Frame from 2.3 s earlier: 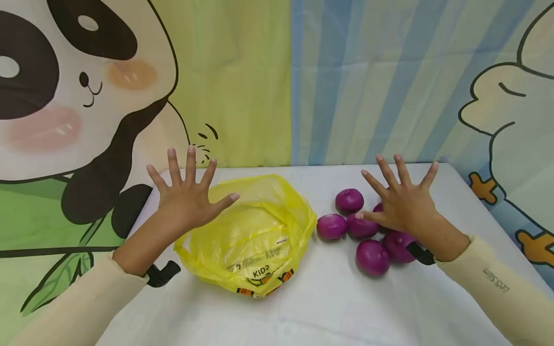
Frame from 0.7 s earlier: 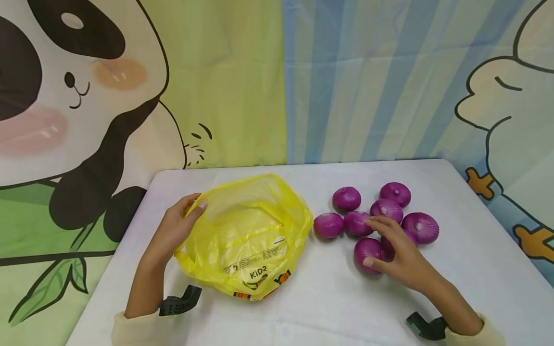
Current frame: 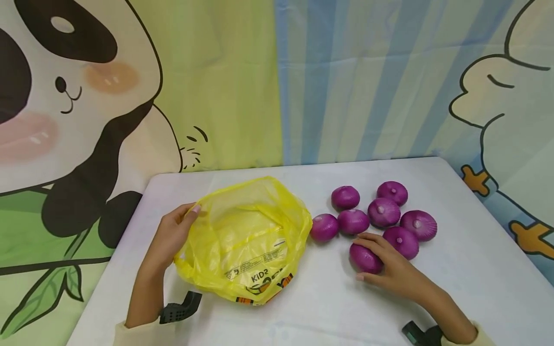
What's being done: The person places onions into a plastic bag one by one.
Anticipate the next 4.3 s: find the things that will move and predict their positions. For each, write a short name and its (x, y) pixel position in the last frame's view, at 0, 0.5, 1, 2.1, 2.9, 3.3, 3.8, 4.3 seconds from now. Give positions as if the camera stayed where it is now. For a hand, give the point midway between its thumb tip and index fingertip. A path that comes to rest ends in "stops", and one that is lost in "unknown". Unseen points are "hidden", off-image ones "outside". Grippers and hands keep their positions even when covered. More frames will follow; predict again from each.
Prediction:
yellow plastic bag: (244, 241) (245, 241) (246, 245) (248, 256) (249, 261) stops
purple onion: (366, 258) (368, 258) (362, 245) (302, 209) (261, 197) (250, 215) (243, 224) (247, 229)
right hand: (354, 260) (356, 261) (352, 248) (294, 210) (250, 200) (239, 217) (231, 229) (236, 234)

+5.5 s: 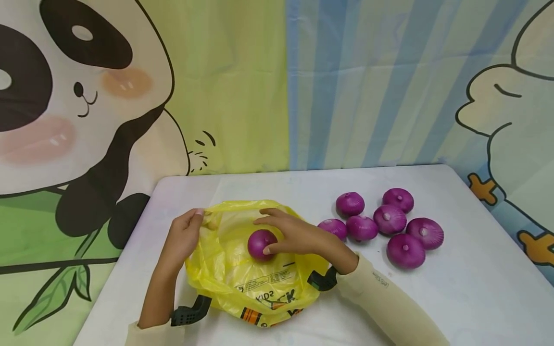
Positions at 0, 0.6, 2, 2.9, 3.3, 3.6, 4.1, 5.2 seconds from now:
purple onion: (332, 231) (332, 231) (332, 231) (327, 237) (329, 227) (336, 221) (337, 214) (292, 204)
left hand: (202, 214) (193, 217) (187, 213) (188, 213) (188, 213) (188, 213) (191, 212) (197, 213)
right hand: (257, 238) (287, 222) (317, 226) (311, 240) (319, 228) (327, 220) (329, 211) (282, 203)

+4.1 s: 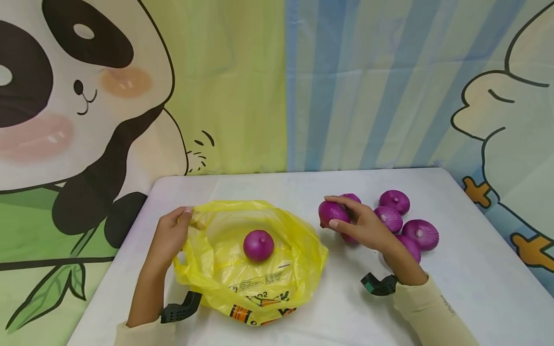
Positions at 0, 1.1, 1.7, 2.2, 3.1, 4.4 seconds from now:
purple onion: (334, 213) (290, 203) (242, 222) (223, 231) (231, 239) (233, 241)
right hand: (327, 212) (280, 202) (229, 222) (208, 233) (219, 242) (221, 237)

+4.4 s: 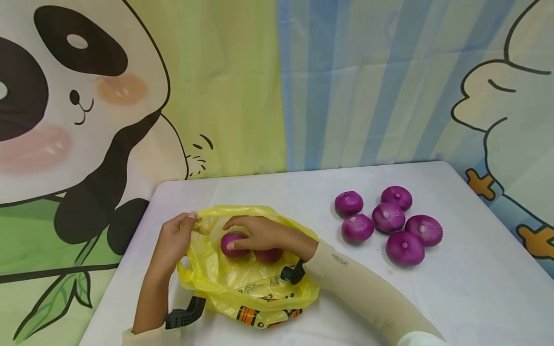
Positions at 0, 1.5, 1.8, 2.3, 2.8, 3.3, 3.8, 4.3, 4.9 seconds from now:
right hand: (223, 241) (291, 239) (305, 238) (326, 235) (350, 236) (385, 238) (409, 239) (403, 243) (402, 245)

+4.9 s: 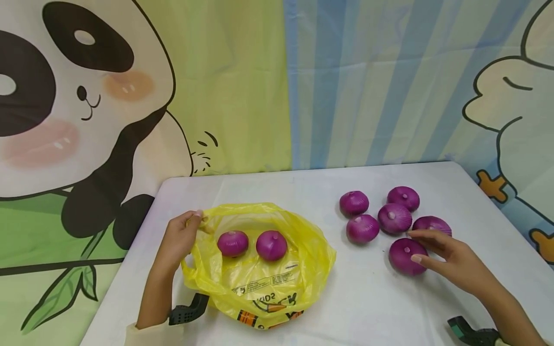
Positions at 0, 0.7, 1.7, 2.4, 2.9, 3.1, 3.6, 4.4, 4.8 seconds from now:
purple onion: (408, 257) (409, 254) (406, 247) (397, 236) (376, 235) (366, 234) (340, 225) (288, 225) (266, 230)
right hand: (408, 247) (399, 255) (400, 247) (393, 234) (374, 231) (364, 230) (339, 224) (283, 221) (261, 228)

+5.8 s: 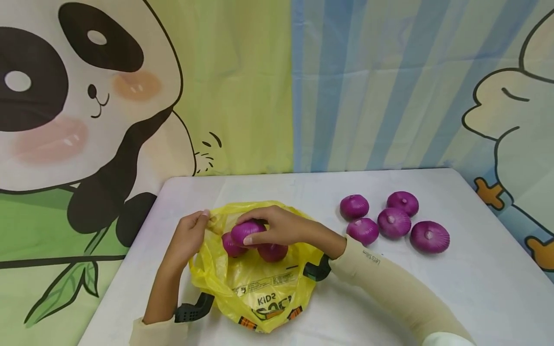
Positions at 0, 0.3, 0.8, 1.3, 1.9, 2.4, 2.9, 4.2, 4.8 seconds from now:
purple onion: (248, 234) (243, 229) (236, 252) (239, 262) (241, 265) (255, 276) stops
right hand: (237, 235) (232, 232) (224, 255) (227, 266) (229, 272) (230, 266) (232, 259) (286, 223) (307, 219)

